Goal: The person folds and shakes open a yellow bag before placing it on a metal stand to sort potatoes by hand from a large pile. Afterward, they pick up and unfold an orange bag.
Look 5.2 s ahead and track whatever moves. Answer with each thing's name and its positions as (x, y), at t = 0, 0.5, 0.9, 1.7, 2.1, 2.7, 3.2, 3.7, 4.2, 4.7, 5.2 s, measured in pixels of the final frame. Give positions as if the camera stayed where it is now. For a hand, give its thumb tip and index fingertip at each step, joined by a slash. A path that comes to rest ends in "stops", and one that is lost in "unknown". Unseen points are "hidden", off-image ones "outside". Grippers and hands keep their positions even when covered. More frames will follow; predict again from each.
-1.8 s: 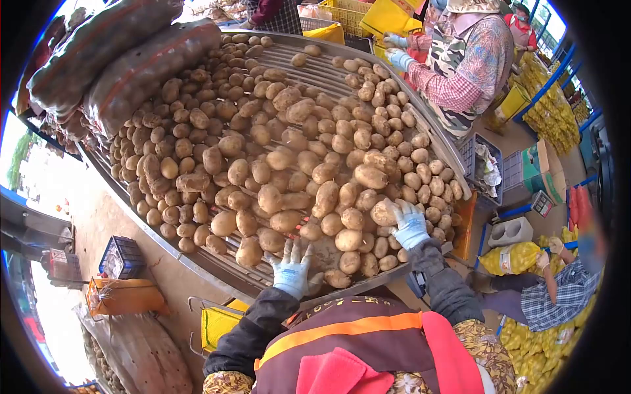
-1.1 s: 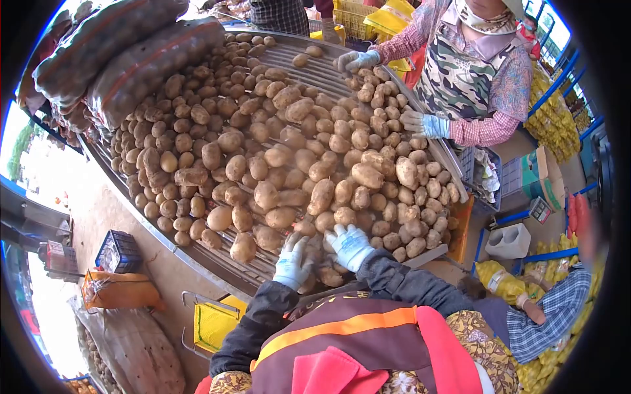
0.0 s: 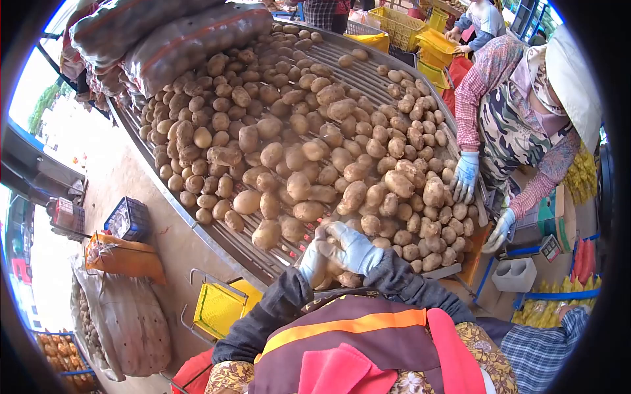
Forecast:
large brown potato: (333, 260) (322, 267) (312, 256) (292, 253) (213, 305) hidden hidden hidden hidden hidden hidden
large brown potato: (299, 185) (299, 185) (299, 185) (299, 185) (298, 186) (356, 234) (344, 248) (320, 248) (326, 248) (309, 244) (221, 306)
left hand: (318, 226)/(343, 233) (297, 231)/(338, 236) (286, 235)/(318, 234) (268, 244)/(286, 235) (209, 290)/(208, 285) (294, 254)/(286, 229) (340, 236)/(349, 233) (294, 230)/(323, 243) (298, 233)/(327, 246) (283, 235)/(317, 247) (208, 298)/(220, 302)
right hand: (327, 236)/(324, 231) (315, 255)/(308, 242) (325, 225)/(323, 226) (306, 241)/(307, 221) (291, 205)/(288, 182) (347, 226)/(342, 217) (360, 234)/(356, 242) (313, 239)/(314, 221) (324, 225)/(328, 224) (308, 253)/(302, 234) (323, 231)/(319, 213)

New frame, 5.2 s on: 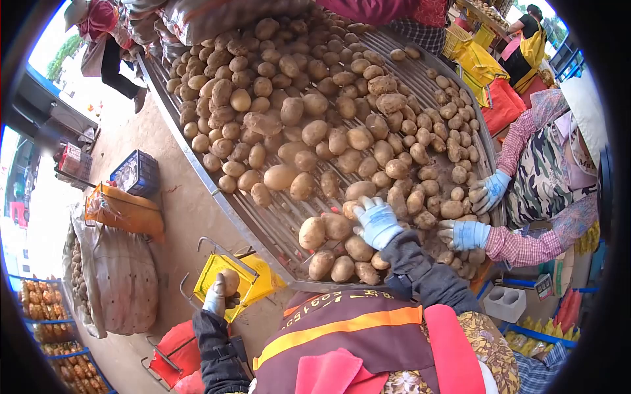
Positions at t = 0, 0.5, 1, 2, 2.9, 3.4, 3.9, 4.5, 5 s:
oblong brown potato: (353, 209) (364, 230) (361, 246) hidden hidden hidden hidden hidden hidden
round tan potato: hidden hidden hidden hidden (365, 237) (368, 236) (367, 230) (374, 242) (372, 248)
left hand: (220, 274)/(230, 278) (352, 254)/(338, 216) (368, 264)/(356, 221) (315, 250)/(305, 225) (369, 256)/(361, 214) (371, 259)/(359, 212) (372, 243)/(359, 208) (376, 256)/(372, 227) (377, 265)/(372, 230)
right hand: (358, 223)/(357, 205) (377, 231)/(365, 206) (375, 226)/(361, 222) (391, 238)/(389, 221) (370, 232)/(365, 215) (393, 221)/(379, 217) (383, 225)/(373, 211) (382, 236)/(374, 222) (378, 233)/(372, 224)

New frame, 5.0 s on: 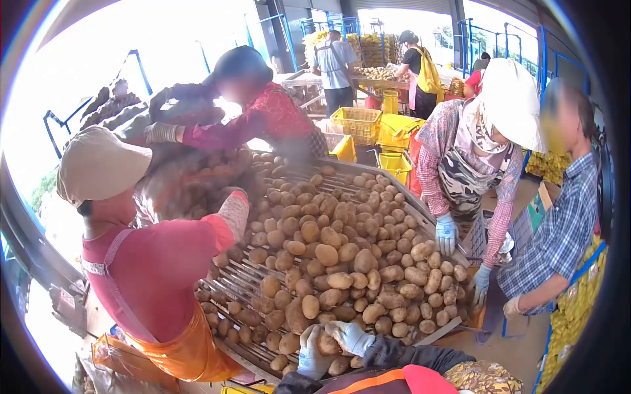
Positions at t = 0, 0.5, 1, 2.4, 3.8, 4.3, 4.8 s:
round tan potato: (328, 342) (287, 347) outside hidden hidden hidden hidden
smooth tan potato: hidden hidden hidden (301, 304) (291, 339) (279, 352) (276, 355)
left hand: (342, 352)/(317, 329) (294, 351)/(282, 336) outside (294, 361)/(286, 347) (293, 343)/(290, 326) (257, 346)/(268, 339) (259, 352)/(264, 343)
right hand: (327, 329)/(324, 325) (314, 330)/(312, 324) (288, 371)/(277, 361) (301, 314)/(297, 300) (311, 315)/(314, 320) (281, 369)/(281, 338) (277, 371)/(273, 339)

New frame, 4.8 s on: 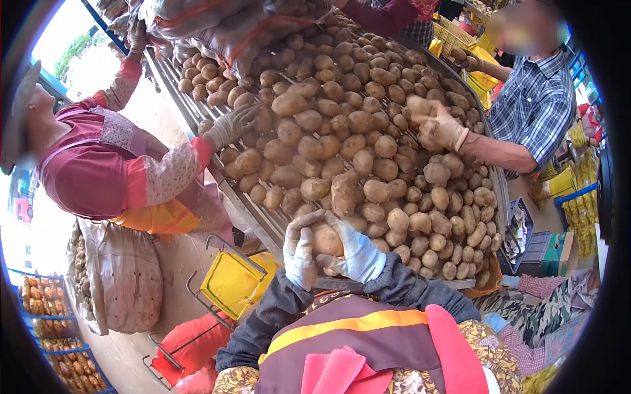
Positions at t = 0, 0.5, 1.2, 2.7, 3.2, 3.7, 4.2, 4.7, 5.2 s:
smooth tan potato: (325, 239) (327, 242) (385, 235) hidden hidden hidden hidden hidden hidden
large round potato: (437, 173) (437, 173) (437, 173) (477, 154) (442, 218) (421, 250) (342, 279) (177, 301) (192, 342)
left hand: (307, 231)/(315, 218) (311, 231)/(318, 218) (361, 230)/(374, 224) (374, 241)/(376, 224) (399, 204)/(413, 205) (372, 240)/(392, 238) (317, 258)/(345, 256) (186, 287)/(202, 276) (201, 330)/(212, 325)
right hand: (318, 261)/(329, 216) (338, 228)/(337, 227) (378, 235)/(380, 220) (448, 175)/(456, 159) (433, 195)/(429, 186) (402, 224)/(383, 230) (344, 243)/(342, 236) (300, 280)/(292, 264) (295, 277)/(286, 265)

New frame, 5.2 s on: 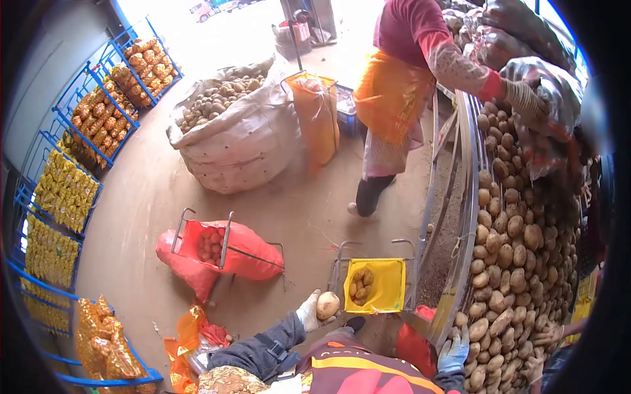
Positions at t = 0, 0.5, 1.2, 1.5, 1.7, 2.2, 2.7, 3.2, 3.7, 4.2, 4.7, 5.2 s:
large round potato: (327, 304) (381, 295) hidden hidden hidden hidden hidden hidden hidden hidden hidden hidden
left hand: (319, 290)/(334, 297) (358, 291)/(362, 287) (427, 387)/(448, 384) outside outside outside outside outside (227, 393)/(236, 393) (195, 379)/(204, 378) (199, 380)/(206, 379) (184, 344)/(187, 343)
right hand: (451, 342)/(456, 330) (452, 340)/(457, 331) outside outside outside (247, 361)/(248, 357) (221, 358)/(223, 355) (189, 355)/(191, 352) (160, 339)/(163, 337) (154, 339)/(156, 337) (141, 349)/(143, 347) (140, 350)/(142, 349)

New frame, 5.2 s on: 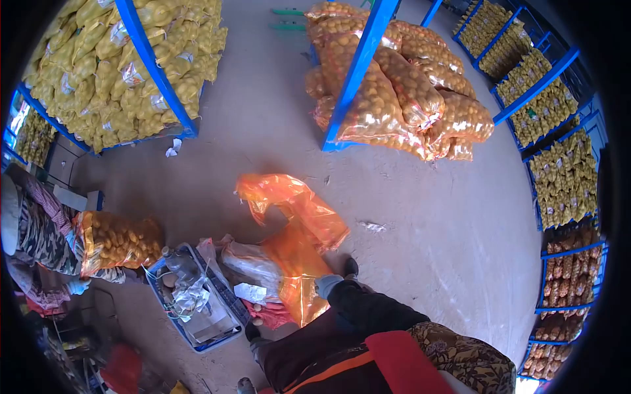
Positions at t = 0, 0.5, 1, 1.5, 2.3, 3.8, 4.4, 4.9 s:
empty orange mesh bag: (293, 202) (293, 202) (271, 189) (276, 233) (277, 293) (265, 306) (255, 296) (257, 306)
left hand: (242, 372)/(242, 372) (265, 341)/(270, 338) (252, 347)/(257, 339) (253, 344)/(257, 338) (275, 337)/(271, 336) (245, 356)/(255, 361) (249, 357)/(250, 347) (262, 351)/(257, 342)
right hand: (314, 289)/(317, 286) (307, 259)/(307, 249) (257, 215)/(250, 206) (269, 256)/(261, 250) (256, 335)/(261, 329) (268, 339)/(272, 339) (257, 351)/(256, 337) (259, 336)/(256, 329)

